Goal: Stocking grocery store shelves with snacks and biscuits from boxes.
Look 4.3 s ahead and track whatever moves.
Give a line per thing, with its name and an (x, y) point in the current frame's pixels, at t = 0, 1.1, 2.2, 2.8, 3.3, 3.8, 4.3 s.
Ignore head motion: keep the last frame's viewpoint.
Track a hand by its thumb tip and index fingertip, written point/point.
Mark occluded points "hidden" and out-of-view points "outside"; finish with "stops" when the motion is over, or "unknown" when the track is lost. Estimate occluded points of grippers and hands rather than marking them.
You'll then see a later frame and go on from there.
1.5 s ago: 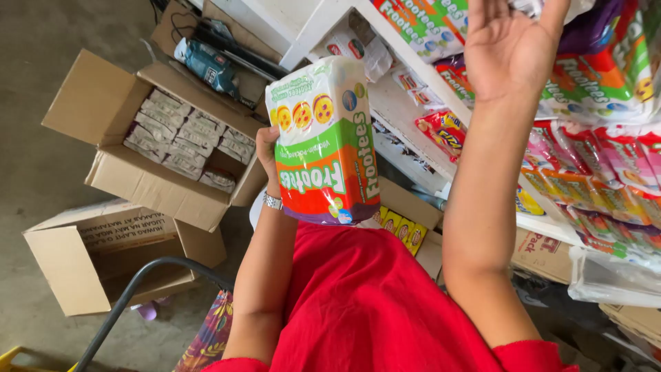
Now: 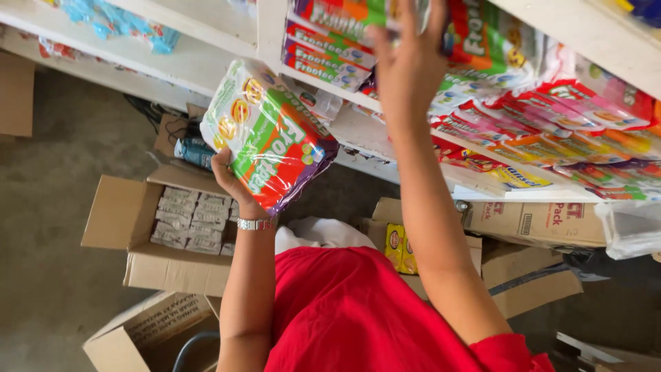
Frootees cookie pack: (268, 136) (269, 143) (410, 138) (408, 151) (412, 172) (438, 170) (456, 189)
Frootees cookie pack: (485, 39) (477, 51) (475, 54) (473, 29) (482, 39) (500, 67) (470, 39)
left hand: (223, 149)/(242, 121) (230, 157)/(244, 132) (353, 32)/outside (424, 52)/(450, 21) (459, 60)/(480, 37) (498, 95)/(529, 78) (538, 85)/(537, 75)
right hand: (382, 22)/outside (415, 52)/(451, 12) (471, 170)/(455, 139) (461, 174)/(441, 155) (468, 192)/(449, 174) (496, 199)/(475, 175) (506, 214)/(484, 183)

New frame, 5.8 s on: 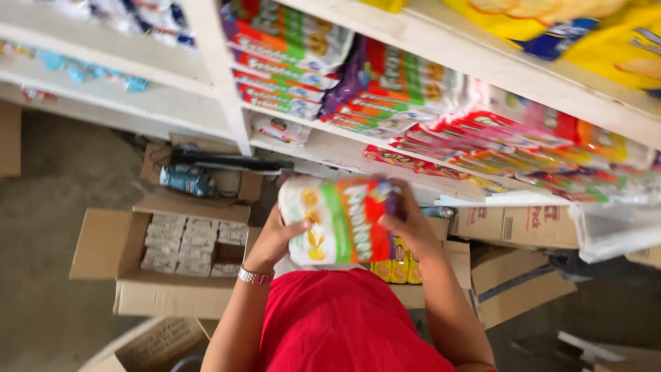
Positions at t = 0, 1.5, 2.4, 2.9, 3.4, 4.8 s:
Frootees cookie pack: (339, 220) (190, 252) (180, 244) (96, 238) (22, 246) outside
open cardboard box of Frootees packs: (186, 253) (186, 253) (143, 252) (54, 246) (7, 248) outside
left hand: (310, 223)/(310, 190) (196, 280)/(179, 300) (208, 279)/(205, 289) (126, 272)/(126, 275) (51, 285)/(50, 287) outside
right hand: (394, 203)/(405, 168) (255, 256)/(252, 251) (214, 233)/(216, 232) (136, 225)/(138, 223) (73, 239)/(75, 240) (5, 218)/(2, 198)

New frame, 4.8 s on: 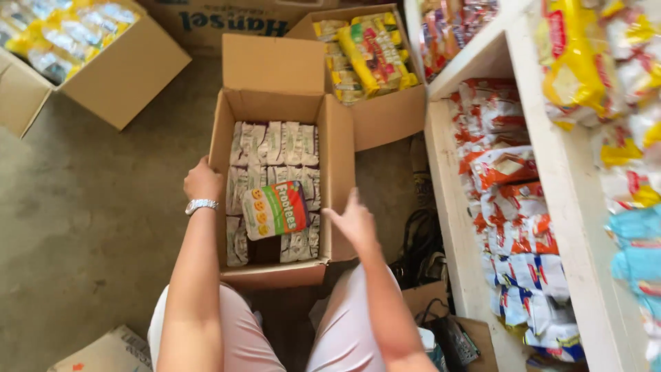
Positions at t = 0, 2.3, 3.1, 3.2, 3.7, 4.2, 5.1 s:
Frootees cookie pack: (275, 210) hidden outside outside outside outside outside
open cardboard box of Frootees packs: (277, 186) (398, 266) stops
right hand: (329, 207)/(355, 194) (377, 362)/(391, 352) outside outside outside outside outside

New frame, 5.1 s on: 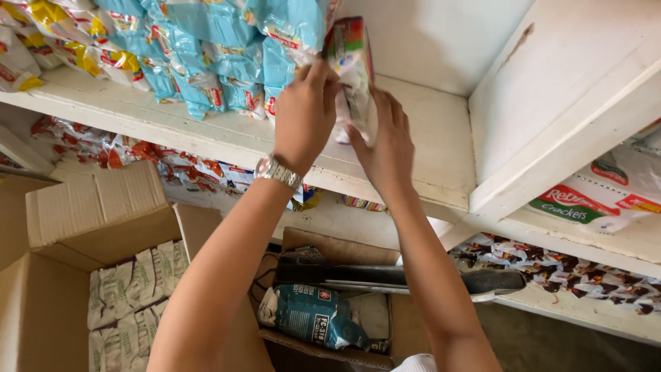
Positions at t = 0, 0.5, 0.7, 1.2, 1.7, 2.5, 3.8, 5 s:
Frootees cookie pack: (351, 77) (371, 102) (379, 97) (379, 110) (377, 93) (366, 84) (363, 89) (363, 89)
Frootees cookie pack: hidden hidden hidden hidden hidden hidden (127, 347) (347, 250)
left hand: (334, 80)/(328, 80) (367, 166)/(368, 163) (341, 151)/(343, 127) (349, 137)/(350, 120) (355, 107)/(360, 95) (357, 88)/(358, 72) (132, 340)/(104, 339) (301, 287)/(271, 218)
right hand: (347, 123)/(378, 82) (391, 131)/(385, 113) (384, 134)/(385, 108) (435, 137)/(417, 118) (386, 126)/(390, 93) (389, 100)/(392, 83) (271, 230)/(265, 227) (377, 286)/(379, 256)

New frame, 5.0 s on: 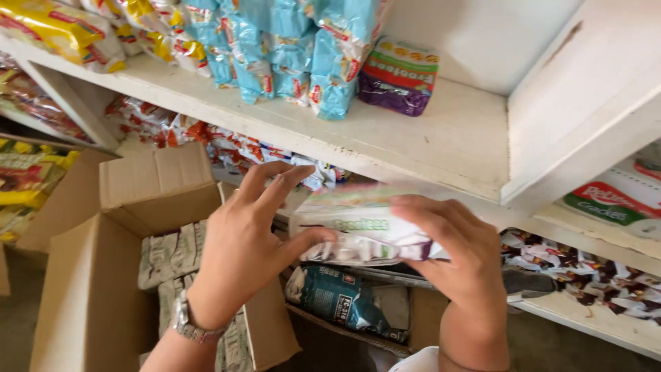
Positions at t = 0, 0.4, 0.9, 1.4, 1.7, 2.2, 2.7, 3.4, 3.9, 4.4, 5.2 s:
Frootees cookie pack: (370, 222) (409, 172) (437, 85) (416, 66) (418, 60) (416, 70) stops
Frootees cookie pack: hidden hidden hidden hidden hidden hidden (179, 305) (181, 294) (184, 248) (239, 268) (329, 172)
left hand: (328, 232)/(309, 170) (385, 203)/(378, 169) (393, 118)/(397, 98) (393, 65)/(394, 56) (389, 67)/(389, 58) (206, 229)/(201, 223) (187, 300)/(174, 293) (197, 289)/(190, 291) (161, 241)/(169, 238) (227, 256)/(230, 250) (295, 240)/(293, 214)
right hand: (393, 245)/(396, 209) (444, 208)/(444, 178) (442, 140)/(460, 108) (428, 90)/(435, 61) (427, 87)/(437, 56) (403, 153)/(401, 145) (290, 256)/(280, 244) (245, 291)/(235, 284) (250, 265)/(241, 242) (263, 269)/(249, 215) (347, 233)/(360, 194)

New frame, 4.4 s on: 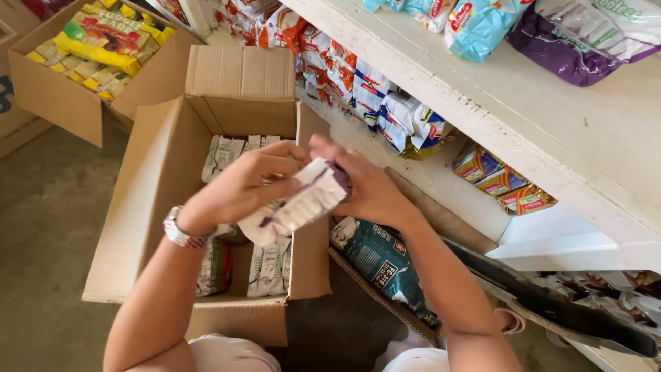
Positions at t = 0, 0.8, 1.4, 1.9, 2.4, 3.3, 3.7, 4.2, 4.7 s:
Frootees cookie pack: (299, 202) (446, 122) outside outside outside hidden hidden hidden hidden
left hand: (293, 185)/(296, 179) (373, 191)/(387, 160) outside outside outside (277, 155)/(273, 150) (269, 206)/(253, 215) (264, 202)/(258, 202) (251, 194)/(250, 193)
right hand: (323, 210)/(323, 148) (435, 202)/(480, 161) outside outside (659, 7)/outside unknown

